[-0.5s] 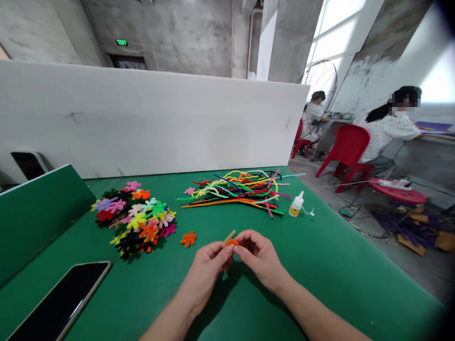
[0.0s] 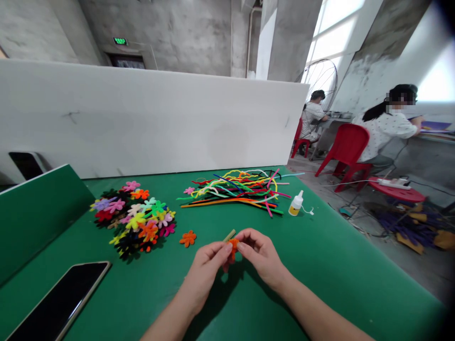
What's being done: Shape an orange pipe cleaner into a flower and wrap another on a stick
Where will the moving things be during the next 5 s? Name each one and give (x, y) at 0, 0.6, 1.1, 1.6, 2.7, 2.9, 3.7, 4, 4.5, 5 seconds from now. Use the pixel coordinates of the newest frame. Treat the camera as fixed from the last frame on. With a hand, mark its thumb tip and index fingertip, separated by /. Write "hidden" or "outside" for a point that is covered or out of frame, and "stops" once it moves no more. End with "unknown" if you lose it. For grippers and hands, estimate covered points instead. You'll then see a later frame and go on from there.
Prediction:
orange pipe cleaner flower: (233, 245) (231, 241) (229, 242) (229, 242) (231, 243) (231, 242) (235, 226) (234, 233) (233, 237) (233, 238)
left hand: (233, 245)/(235, 259) (233, 243)/(234, 261) (238, 249)/(239, 254) (236, 247)/(239, 252) (236, 251)/(236, 254) (235, 249)/(234, 256) (231, 226)/(233, 229) (231, 235)/(231, 238) (231, 236)/(232, 239) (232, 239)/(232, 242)
right hand: (238, 244)/(235, 244) (234, 255)/(232, 259) (236, 255)/(237, 263) (235, 258)/(238, 266) (237, 245)/(234, 247) (237, 244)/(234, 247) (240, 227)/(234, 222) (240, 237)/(233, 232) (239, 244)/(236, 241) (235, 244)/(236, 245)

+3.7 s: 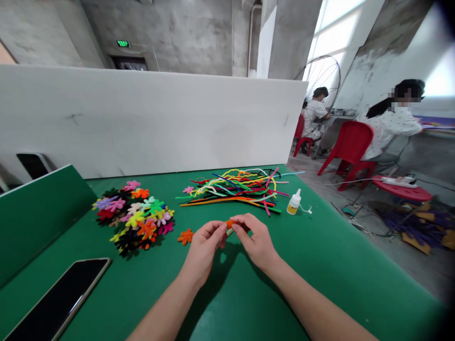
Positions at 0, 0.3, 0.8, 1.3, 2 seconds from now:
orange pipe cleaner flower: (230, 224) (229, 231) (228, 235) stops
left hand: (226, 224)/(228, 228) (226, 233)/(226, 236) (226, 234)/(227, 238) stops
right hand: (235, 225)/(229, 221) (235, 236)/(228, 231) (234, 242)/(231, 240) (230, 242)/(231, 244) (233, 237)/(234, 242)

